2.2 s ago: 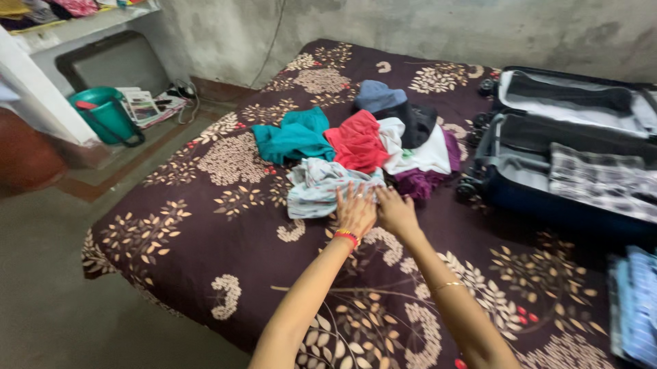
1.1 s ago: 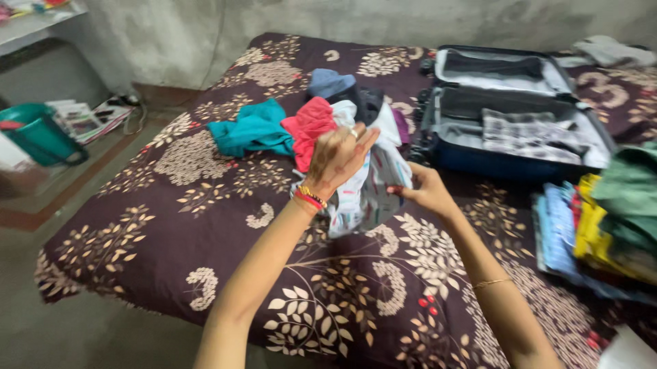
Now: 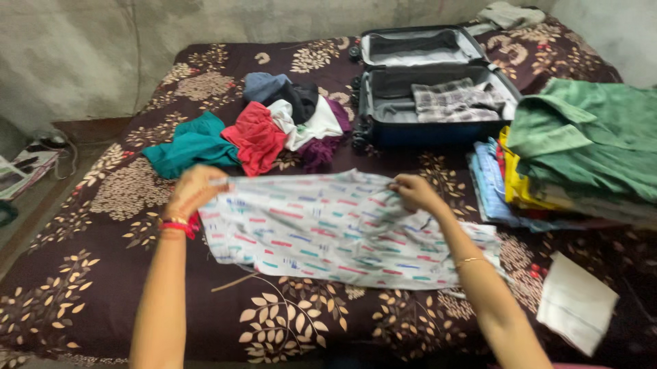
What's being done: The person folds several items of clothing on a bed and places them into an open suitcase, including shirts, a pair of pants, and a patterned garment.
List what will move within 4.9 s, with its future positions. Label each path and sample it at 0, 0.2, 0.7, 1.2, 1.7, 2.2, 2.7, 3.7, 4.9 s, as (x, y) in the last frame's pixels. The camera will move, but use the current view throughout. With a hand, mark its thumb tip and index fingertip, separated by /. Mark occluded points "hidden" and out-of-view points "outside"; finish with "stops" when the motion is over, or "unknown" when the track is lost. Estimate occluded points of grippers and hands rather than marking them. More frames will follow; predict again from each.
white pants with colorful dashes: (339, 225) (334, 237) (324, 233) (329, 236) (330, 260) (326, 269) (325, 275) (325, 274) (330, 278)
left hand: (233, 189)/(224, 179) (220, 214)/(211, 209) (220, 236)/(213, 244) (218, 238)/(214, 235) (194, 279)/(194, 277) (266, 239)/(264, 227) (323, 218)/(320, 215) (352, 240)/(340, 219) (309, 253)/(314, 248)
right hand: (397, 187)/(393, 189) (359, 193)/(362, 192) (427, 222)/(444, 212) (451, 244)/(452, 245) (466, 272)/(469, 259) (451, 234)/(454, 226) (448, 233)/(451, 231) (412, 247)/(434, 234) (340, 274)/(335, 260)

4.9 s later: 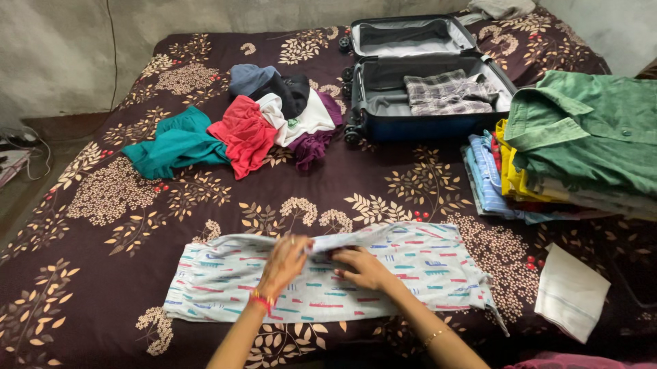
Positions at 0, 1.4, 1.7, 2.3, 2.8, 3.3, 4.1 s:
white pants with colorful dashes: (328, 277) (329, 277) (321, 276) (324, 275) (322, 276) (300, 277) (285, 269)
left hand: (306, 252)/(311, 246) (280, 251)/(250, 238) (311, 252)/(289, 232) (395, 273)/(373, 243) (394, 273)/(377, 245) (362, 244)/(359, 230) (303, 241)/(298, 228)
right hand: (339, 272)/(333, 258) (371, 239)/(388, 223) (452, 261)/(469, 253) (461, 264)/(462, 262) (458, 263)/(454, 262) (386, 255)/(389, 228) (302, 283)/(300, 259)

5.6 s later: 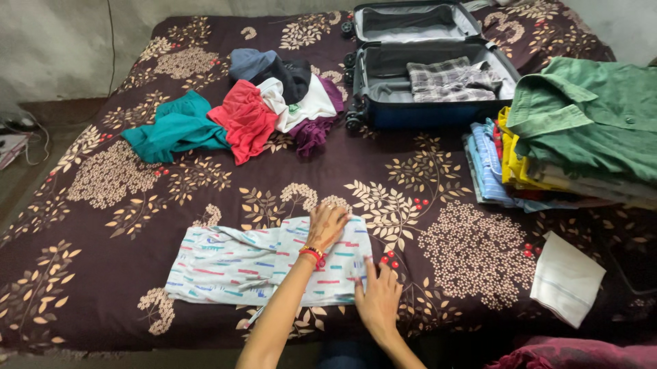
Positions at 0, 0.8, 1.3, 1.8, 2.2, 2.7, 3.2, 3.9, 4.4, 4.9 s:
white pants with colorful dashes: (275, 264) (277, 263) (350, 253) (390, 252) (339, 249) (332, 253) (327, 253) (333, 259) (333, 259) (381, 238)
left hand: (350, 217)/(346, 212) (341, 249)/(323, 226) (412, 243)/(390, 221) (405, 277)/(399, 242) (297, 241)/(309, 239) (287, 232)/(290, 225) (300, 236)/(293, 243) (307, 245)/(306, 237) (302, 253)/(301, 239) (346, 230)/(345, 214)
right hand: (358, 279)/(369, 259) (354, 244)/(357, 237) (431, 232)/(427, 225) (458, 215)/(455, 207) (345, 221)/(347, 202) (290, 245)/(295, 226) (332, 246)/(348, 222) (371, 253)/(372, 246) (368, 250)/(384, 223) (417, 241)/(416, 213)

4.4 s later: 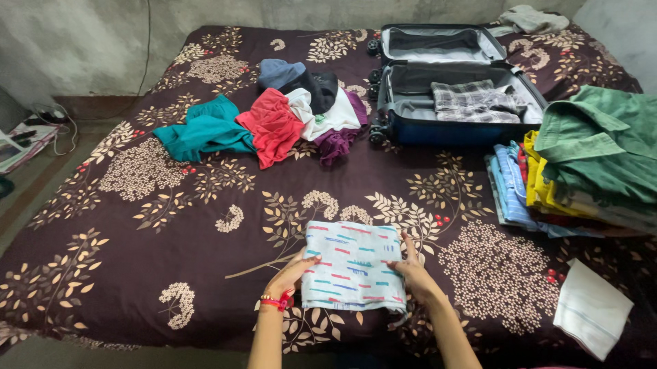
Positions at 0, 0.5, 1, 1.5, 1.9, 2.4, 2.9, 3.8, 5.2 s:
white pants with colorful dashes: (353, 266) (407, 248) (630, 136) outside outside outside stops
red T-shirt: (270, 125) (270, 125) (270, 125) (270, 125) (270, 125) (270, 125) (270, 125) (262, 127) (404, 232)
left hand: (321, 258)/(320, 245) (366, 239)/(365, 223) (537, 132)/(525, 110) (631, 142)/(649, 110) (614, 152)/(626, 127) (523, 137)/(529, 111) (314, 142)/(307, 129) (281, 175)/(265, 144) (334, 227)/(330, 195)
right hand: (388, 261)/(404, 235) (438, 256)/(438, 228) outside outside outside (527, 140)/(534, 118) (318, 145)/(315, 132) (292, 164)/(286, 162) (437, 275)/(468, 248)

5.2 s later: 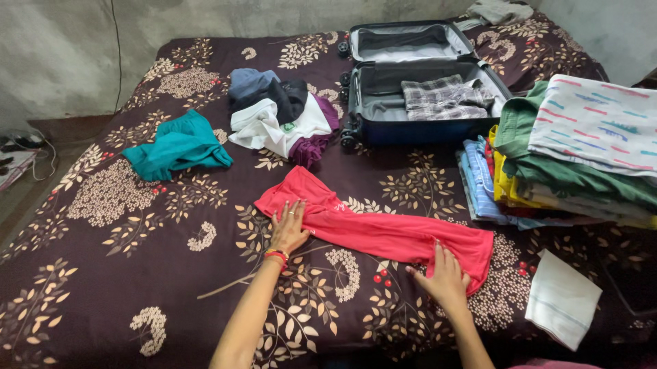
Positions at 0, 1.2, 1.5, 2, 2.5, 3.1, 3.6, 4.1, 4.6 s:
red T-shirt: (375, 232) (373, 233) (376, 231) (376, 239) (364, 235) (356, 254) (354, 274) (357, 277) (350, 277)
left hand: (309, 232)/(302, 200) (314, 188)/(321, 179) (297, 195)/(304, 184) (281, 203)/(284, 192) (250, 220)/(253, 216) (231, 290)/(235, 284) (258, 247)/(257, 240) (285, 216)/(287, 201) (256, 215)/(258, 211)
right hand: (410, 270)/(438, 242) (463, 261)/(459, 251) (455, 287)/(450, 280) (443, 265)/(445, 254) (447, 259)/(452, 253) (459, 307)/(451, 296) (450, 282)/(450, 268) (458, 276)/(454, 265) (468, 267)/(465, 258)

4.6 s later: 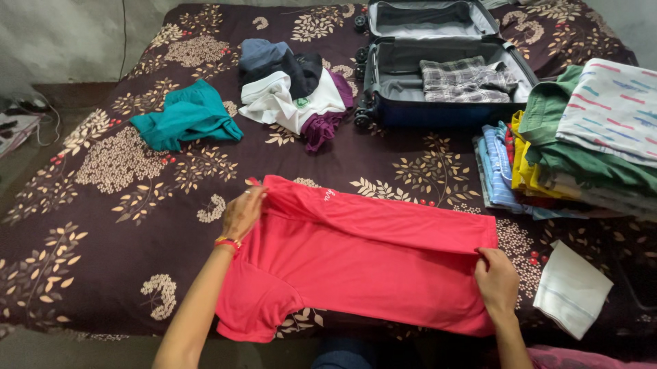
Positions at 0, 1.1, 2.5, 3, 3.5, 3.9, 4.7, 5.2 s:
red T-shirt: (359, 261) (358, 266) (347, 227) (344, 230) (347, 226) (347, 228) (347, 233) (343, 238)
left hand: (263, 193)/(265, 188) (220, 342)/(216, 333) (261, 185)/(256, 178) (327, 220)/(322, 197) (339, 232)/(332, 210) (366, 260)/(372, 247) (383, 253)/(383, 246) (450, 214)/(458, 207)
right hand: (482, 257)/(480, 248) (486, 336)/(487, 327) (435, 182)/(433, 173) (343, 220)/(352, 204) (440, 226)/(453, 207) (473, 268)/(466, 243) (486, 274)/(478, 263) (477, 269)/(482, 269)

